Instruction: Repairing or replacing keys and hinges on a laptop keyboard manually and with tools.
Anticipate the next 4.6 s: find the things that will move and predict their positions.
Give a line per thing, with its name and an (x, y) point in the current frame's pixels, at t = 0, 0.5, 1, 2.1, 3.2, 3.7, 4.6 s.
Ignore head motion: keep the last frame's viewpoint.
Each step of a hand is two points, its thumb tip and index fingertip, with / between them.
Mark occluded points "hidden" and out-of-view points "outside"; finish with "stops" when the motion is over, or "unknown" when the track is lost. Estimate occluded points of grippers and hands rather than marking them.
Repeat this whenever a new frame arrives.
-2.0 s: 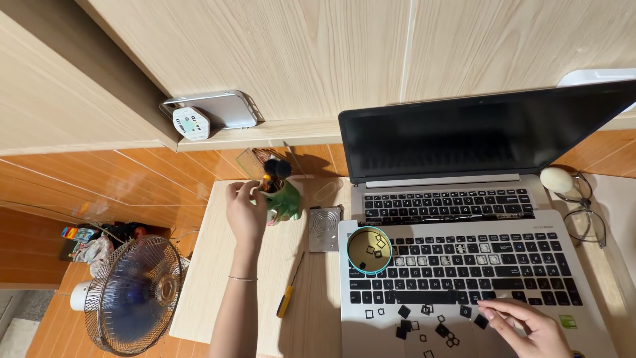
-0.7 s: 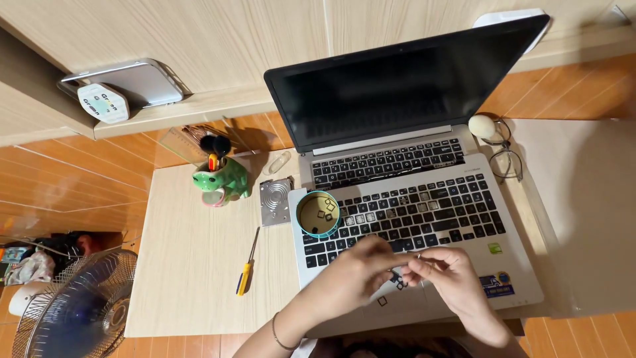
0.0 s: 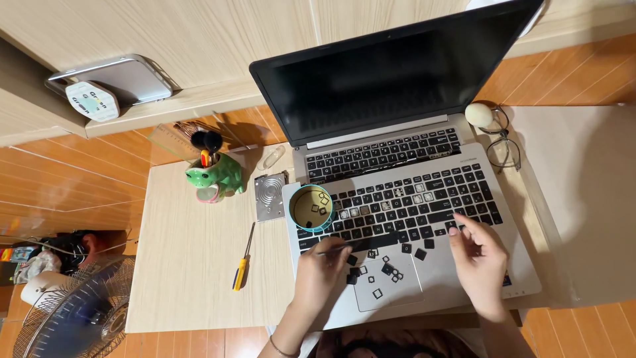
curved metal tweezers: (333, 250) (345, 250) (351, 248) (349, 254) (338, 250) (357, 251) (298, 242)
left hand: (349, 251)/(344, 245) (357, 253)/(351, 251) (360, 250)/(357, 249) (360, 257)/(354, 254) (353, 252)/(348, 249) (371, 256)/(363, 253) (320, 232)/(319, 235)
right hand: (452, 231)/(457, 215) (392, 268)/(388, 258) (390, 272)/(382, 260) (395, 271)/(385, 258) (409, 273)/(399, 258) (405, 278)/(392, 259) (410, 274)/(403, 256)

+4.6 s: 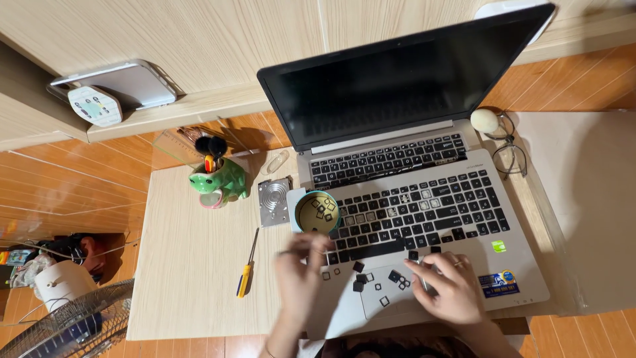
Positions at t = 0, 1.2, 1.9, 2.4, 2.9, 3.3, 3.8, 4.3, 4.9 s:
curved metal tweezers: (301, 250) (336, 277) (287, 267) (286, 286) (373, 277) (373, 270) (372, 276) (377, 265) (294, 220)
left hand: (323, 239)/(322, 241) (356, 281)/(350, 274) (292, 270)/(290, 265) (307, 284)/(304, 279) (392, 278)/(381, 271) (392, 273)/(383, 271) (388, 277)/(381, 274) (391, 270)/(382, 266) (301, 223)/(298, 226)
right hand: (415, 280)/(408, 262) (405, 283)/(405, 277) (404, 274)/(402, 269) (341, 233)/(333, 224) (421, 288)/(415, 274) (417, 294)/(409, 274) (414, 297)/(411, 275) (416, 298)/(411, 274) (410, 297)/(404, 276)

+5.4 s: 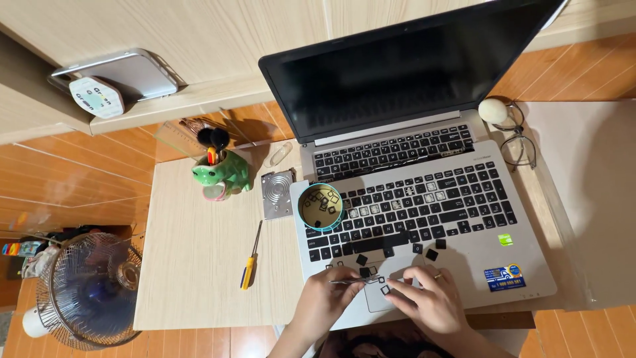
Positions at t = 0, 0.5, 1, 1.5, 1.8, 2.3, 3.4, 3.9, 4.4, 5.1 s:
curved metal tweezers: (352, 281) (351, 272) (350, 274) (348, 273) (352, 270) (296, 220) (349, 277) (296, 220) (326, 264) (329, 262)
black keycap: (365, 271) (365, 271) (365, 271) (365, 271) (365, 271) (365, 271) (365, 271) (365, 271) (362, 271) (372, 282)
square key hinge: (385, 289) (383, 283) (377, 278) (378, 280) (376, 279) hidden hidden hidden hidden hidden
left hand: (362, 285)/(356, 278) (364, 277)/(361, 277) (365, 280)/(356, 276) (364, 279)/(356, 277) (367, 276)/(361, 274) (309, 216)/(304, 215) (361, 283)/(356, 279) (308, 219)/(302, 214) (338, 270)/(333, 266) (333, 259)/(335, 264)
right hand: (389, 298)/(390, 281) (385, 292)/(388, 277) (385, 287)/(386, 273) (385, 287)/(389, 278) (384, 289)/(391, 279) (376, 287)/(377, 273) (379, 291)/(385, 284) (368, 281)/(366, 267) (373, 278)/(370, 266) (388, 287)/(383, 276)

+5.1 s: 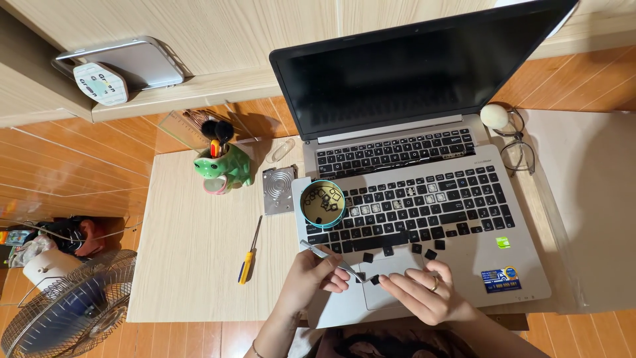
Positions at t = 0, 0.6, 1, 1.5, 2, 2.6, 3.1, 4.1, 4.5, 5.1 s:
curved metal tweezers: (332, 260) (330, 257) (296, 209) (294, 277) (304, 265) (304, 262) (309, 259) (314, 244) (312, 244) (290, 216)
square key hinge: (330, 265) (330, 265) (330, 265) (330, 265) (340, 259) (341, 257) (344, 256) (345, 258) (350, 256) hidden
left hand: (335, 256)/(338, 261) (335, 253)/(335, 257) (307, 206)/(303, 210) (306, 273)/(302, 277) (312, 262)/(313, 268) (309, 257)/(309, 264) (316, 255)/(316, 262) (316, 239)/(318, 246) (313, 238)/(314, 245) (302, 211)/(301, 214)
right hand: (391, 285)/(387, 273) (388, 280)/(383, 271) (384, 275)/(381, 266) (352, 283)/(345, 259) (354, 285)/(342, 265) (346, 265)/(343, 253) (345, 262)/(351, 254) (347, 266)/(355, 257) (350, 266)/(355, 246) (354, 266)/(358, 261)

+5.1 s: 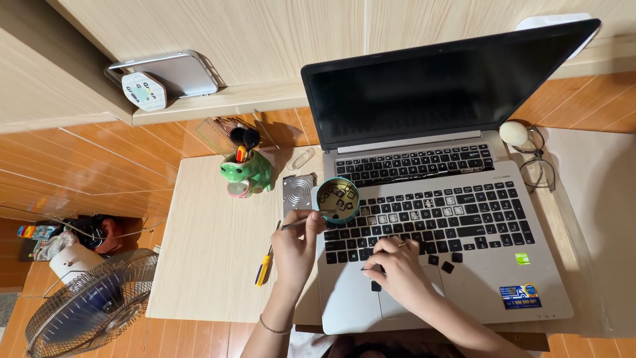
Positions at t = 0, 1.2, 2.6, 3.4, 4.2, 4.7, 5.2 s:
round teal tin: (338, 200) (338, 200) (338, 200) (337, 195) (383, 217) (389, 215) (389, 215)
curved metal tweezers: (306, 219) (307, 216) (295, 252) (288, 255) (300, 225) (350, 272) (316, 266)
left hand: (318, 215)/(317, 218) (320, 207)/(317, 207) (293, 251)/(299, 250) (281, 255)/(288, 252) (296, 221)/(302, 228) (349, 263)/(359, 272) (319, 262)/(325, 261)
right hand: (366, 273)/(370, 268) (354, 240)/(359, 231) (344, 242)/(341, 233) (340, 224)/(344, 199) (382, 255)/(386, 237) (443, 273)/(446, 263) (412, 278)/(411, 267)

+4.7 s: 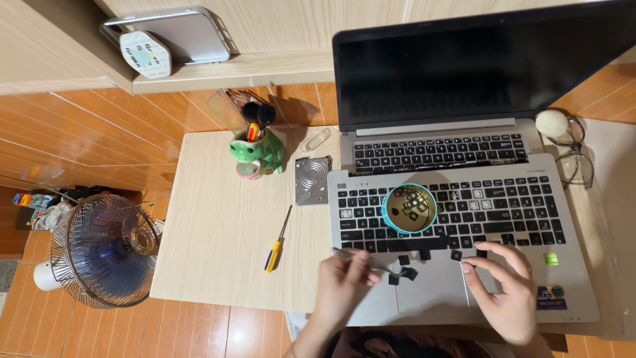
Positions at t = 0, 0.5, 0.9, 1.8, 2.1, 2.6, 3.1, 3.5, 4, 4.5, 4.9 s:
round teal tin: (409, 209) (409, 209) (409, 209) (409, 209) (409, 209) (409, 209) (369, 209) (309, 224) (314, 206) (358, 193) (345, 191)
curved metal tweezers: (364, 262) (329, 254) (326, 260) (322, 250) (323, 250) (362, 209) (312, 221) (274, 230) (274, 215) (326, 190) (310, 189)
left hand: (364, 252)/(373, 262) (332, 250)/(338, 249) (322, 255)/(328, 254) (316, 247)/(322, 245) (314, 248)/(321, 246) (376, 209)/(368, 198) (347, 216)/(338, 198) (288, 235)/(280, 220) (293, 218)/(285, 203) (337, 199)/(331, 186) (324, 196)/(319, 189)
right hand: (464, 266)/(468, 257) (429, 270)/(429, 259) (386, 251)/(385, 240) (388, 251)/(388, 248) (416, 209)/(409, 195) (516, 268)/(516, 249) (434, 301)/(458, 254) (401, 293)/(410, 242) (428, 268)/(414, 243) (408, 294)/(398, 269) (488, 268)/(486, 250)

